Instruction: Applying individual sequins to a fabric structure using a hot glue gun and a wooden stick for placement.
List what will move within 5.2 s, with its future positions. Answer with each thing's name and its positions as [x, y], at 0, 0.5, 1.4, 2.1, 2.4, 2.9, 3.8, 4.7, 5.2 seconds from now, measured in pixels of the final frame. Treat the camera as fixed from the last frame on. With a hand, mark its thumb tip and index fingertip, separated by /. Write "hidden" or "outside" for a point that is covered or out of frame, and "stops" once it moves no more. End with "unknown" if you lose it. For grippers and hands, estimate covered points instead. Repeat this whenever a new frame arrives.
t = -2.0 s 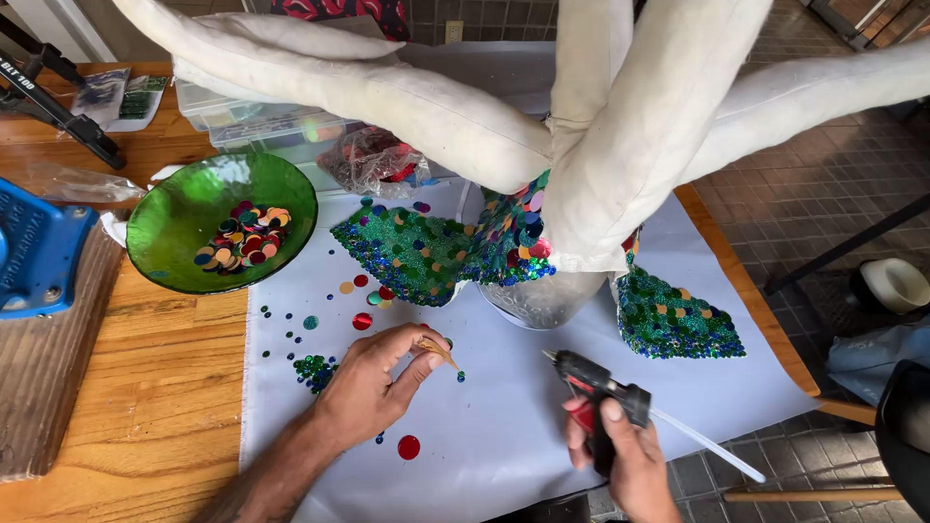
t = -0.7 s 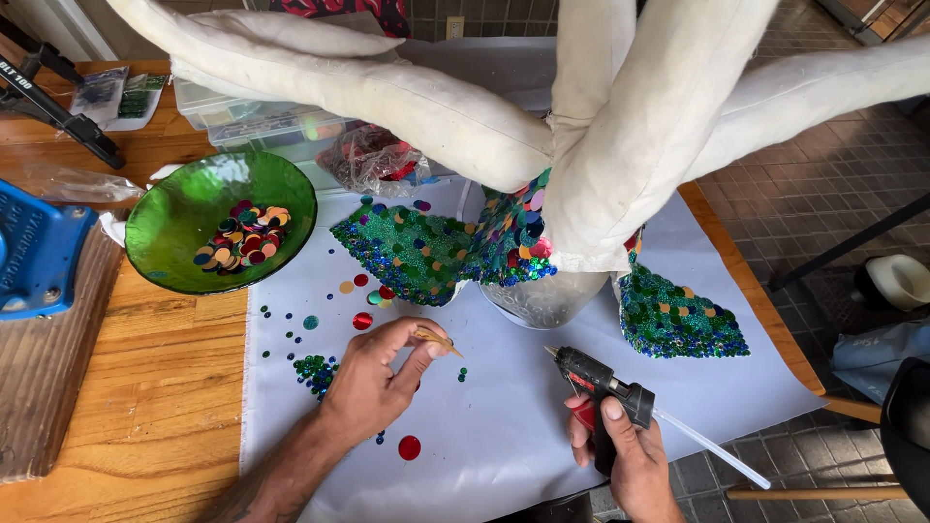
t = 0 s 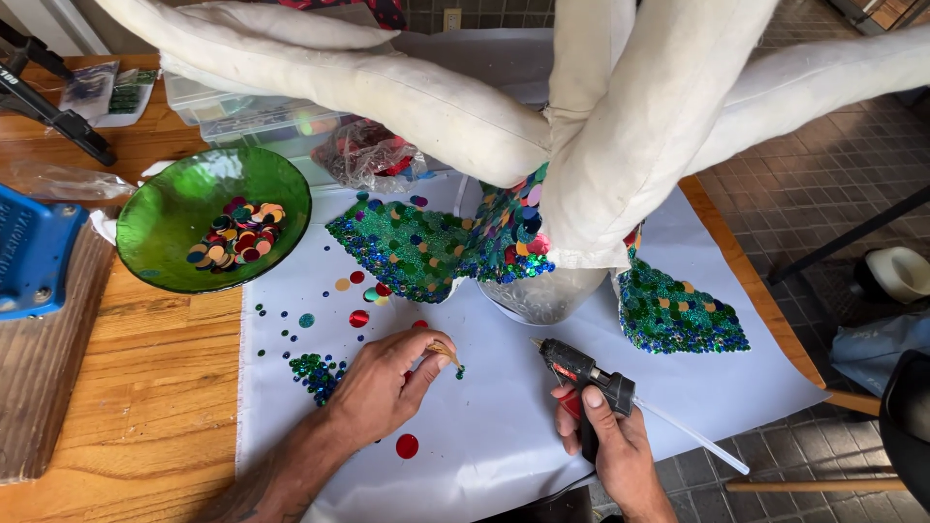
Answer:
black hot glue gun: [589, 382] [586, 383] [569, 379] [593, 390] [627, 381] [559, 379] [561, 378] [578, 380] [539, 362]
wooden stick: [445, 352] [442, 345] [442, 349] [439, 348] [437, 332] [447, 349] [444, 350] [443, 357] [443, 369]
left hand: [444, 359]/[448, 349] [442, 351]/[443, 341] [442, 356]/[444, 345] [440, 356]/[443, 348] [436, 338]/[444, 333] [447, 358]/[451, 352] [442, 356]/[445, 355] [436, 360]/[446, 352] [440, 372]/[451, 363]
right hand: [591, 390]/[553, 397] [588, 391]/[550, 397] [570, 386]/[539, 393] [595, 401]/[555, 402] [631, 397]/[581, 387] [561, 386]/[531, 396] [563, 384]/[530, 388] [535, 396]/[533, 391] [484, 374]/[501, 361]

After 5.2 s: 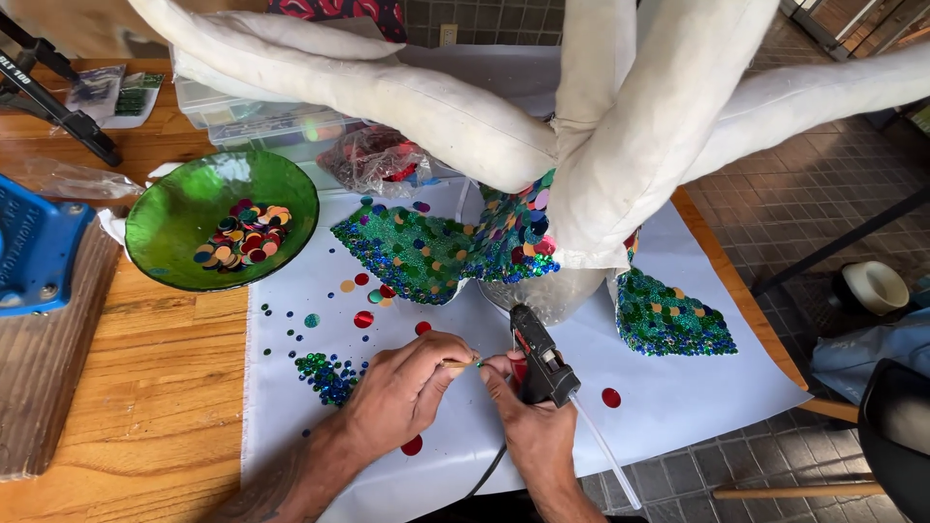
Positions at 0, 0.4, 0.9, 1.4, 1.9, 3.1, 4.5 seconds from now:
black hot glue gun: [543, 360] [549, 368] [553, 371] [543, 371] [545, 368] [506, 375] [554, 369]
wooden stick: [456, 363] [451, 341] [449, 346] [425, 331] [426, 333] hidden [392, 333]
small blue sequin: [478, 359] [480, 367] [483, 375] [485, 383] stops
left hand: [453, 366]/[463, 357] [452, 356]/[455, 348] [464, 357]/[460, 354] [440, 335]/[432, 355] [437, 341]/[419, 355] [417, 328]/[446, 360] [411, 339]/[412, 329]
right hand: [490, 371]/[507, 359] [497, 379]/[509, 367] [500, 379]/[513, 375] [502, 384]/[514, 367] [510, 380]/[514, 364] [444, 404]/[455, 372] [508, 384]/[517, 374]

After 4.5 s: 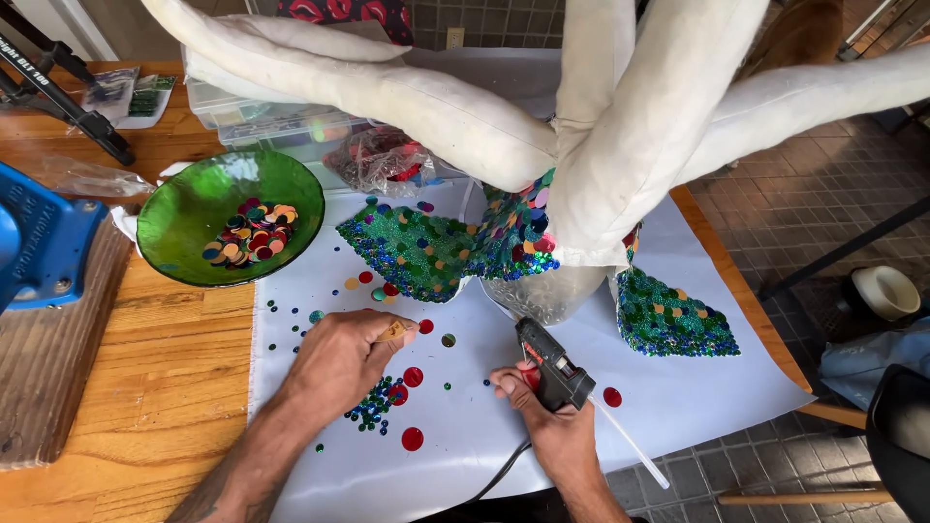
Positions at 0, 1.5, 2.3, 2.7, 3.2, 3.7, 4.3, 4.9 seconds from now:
black hot glue gun: [554, 369] [588, 377] [599, 394] [669, 388] [662, 390] [652, 389] [650, 390] [644, 388]
wooden stick: [394, 331] [427, 349] [504, 371] [416, 326] [513, 365] [518, 367] [516, 368] [528, 383]
small green sequin: hidden [522, 396] [522, 396] [522, 396] [522, 396] [522, 396] [522, 396] [521, 377]
left hand: [413, 337]/[414, 327] [439, 371]/[443, 354] [517, 385]/[512, 374] [427, 342]/[426, 331] [519, 378]/[518, 378] [520, 381]/[521, 378] [522, 384]/[518, 375] [528, 399]/[524, 390]
right hand: [508, 383]/[517, 373] [541, 386]/[547, 370] [531, 408]/[552, 391] [605, 387]/[632, 378] [615, 386]/[623, 377] [609, 387]/[613, 378] stops

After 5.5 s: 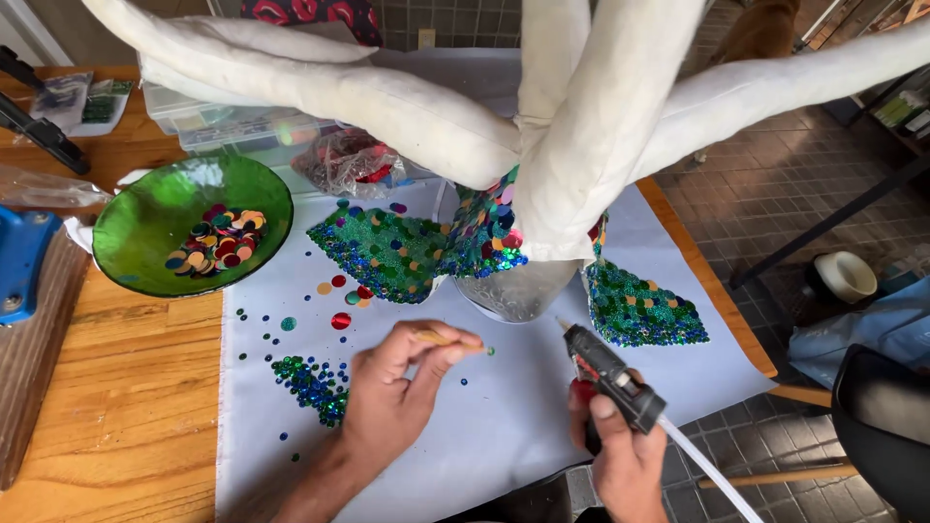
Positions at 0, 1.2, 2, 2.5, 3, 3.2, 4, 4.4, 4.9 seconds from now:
black hot glue gun: [612, 381] [579, 301] [593, 311] [597, 332] [543, 398] [537, 397] [556, 389] [599, 311] [588, 354]
wooden stick: [446, 341] [473, 241] [499, 269] [470, 276] [421, 353] [413, 362] [423, 372] [413, 324] [422, 368]
small green sequin: [490, 350] [508, 245] hidden hidden hidden hidden hidden hidden hidden
left hand: [457, 350]/[460, 341] [483, 242]/[485, 236] [505, 252]/[513, 249] [487, 265]/[487, 262] [427, 363]/[431, 354] [417, 373]/[419, 366] [423, 377]/[420, 377] [425, 326]/[423, 322] [427, 380]/[423, 377]
right hand: [599, 401]/[585, 383] [585, 312]/[544, 329] [600, 326]/[554, 334] [605, 348]/[558, 348] [549, 402]/[524, 429] [543, 400]/[519, 430] [563, 403]/[533, 420] [605, 326]/[573, 347] [594, 365]/[551, 371]

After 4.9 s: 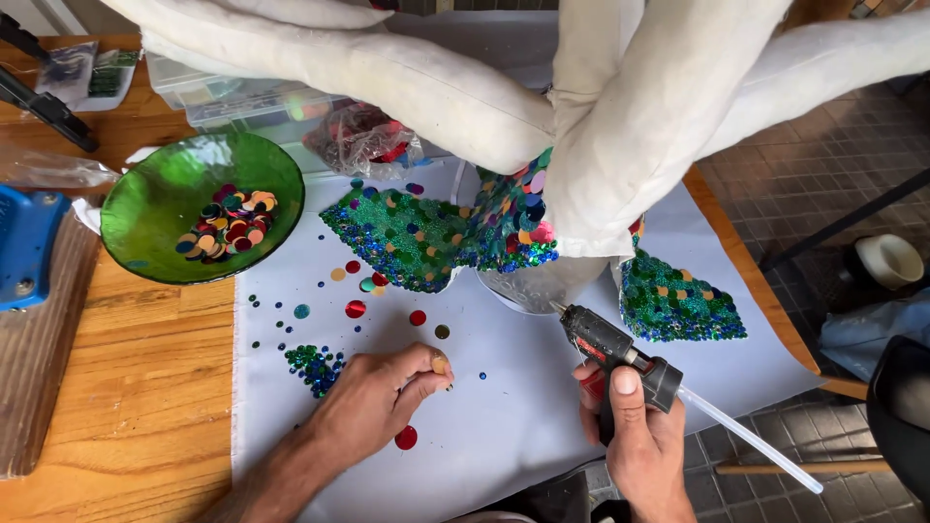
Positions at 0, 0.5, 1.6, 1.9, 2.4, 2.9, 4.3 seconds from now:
black hot glue gun: [620, 359] [613, 362] [625, 304] [621, 301] [626, 309] [636, 322] [628, 336]
wooden stick: [440, 366] [446, 374] [478, 286] [501, 276] [521, 282] [557, 302] hidden
small green sequin: [449, 386] hidden [526, 270] [548, 254] [562, 247] hidden hidden
left hand: [445, 380]/[441, 376] [448, 384]/[441, 379] [494, 289]/[488, 283] [517, 275]/[514, 265] [530, 266]/[538, 267] [545, 260]/[569, 277] outside
right hand: [628, 373]/[578, 374] [618, 376]/[572, 376] [632, 316]/[583, 337] [629, 314]/[584, 339] [632, 327]/[584, 337] [643, 337]/[590, 339] [624, 358]/[581, 336]

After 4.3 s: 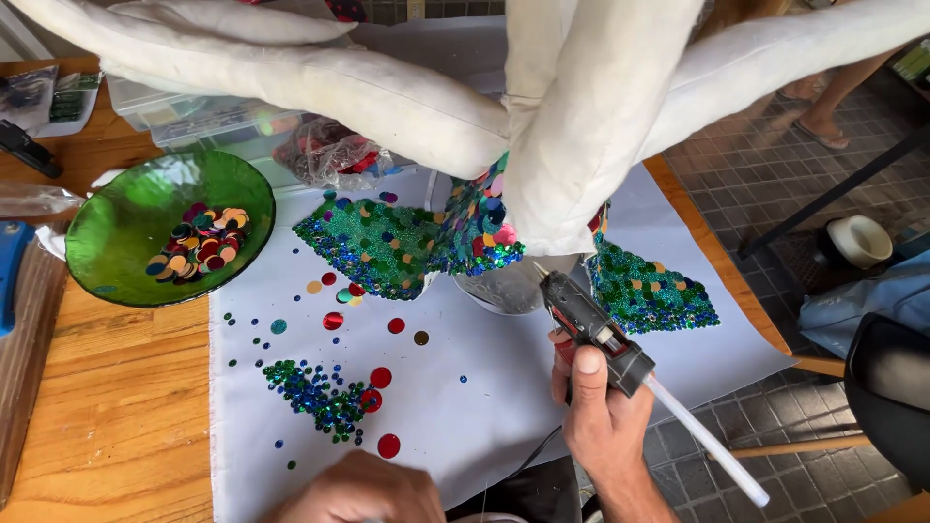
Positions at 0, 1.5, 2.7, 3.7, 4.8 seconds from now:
black hot glue gun: [596, 333] [591, 321] [570, 357] [565, 357] [560, 363]
wooden stick: hidden [495, 337] [319, 335] [326, 365] [501, 259]
left hand: outside [479, 330]/[497, 332] [317, 339]/[321, 332] [326, 367]/[335, 363] [509, 257]/[512, 258]
right hand: [591, 355]/[553, 335] [586, 338]/[555, 348] [574, 368]/[540, 377] [566, 369]/[533, 377] [561, 375]/[529, 378]

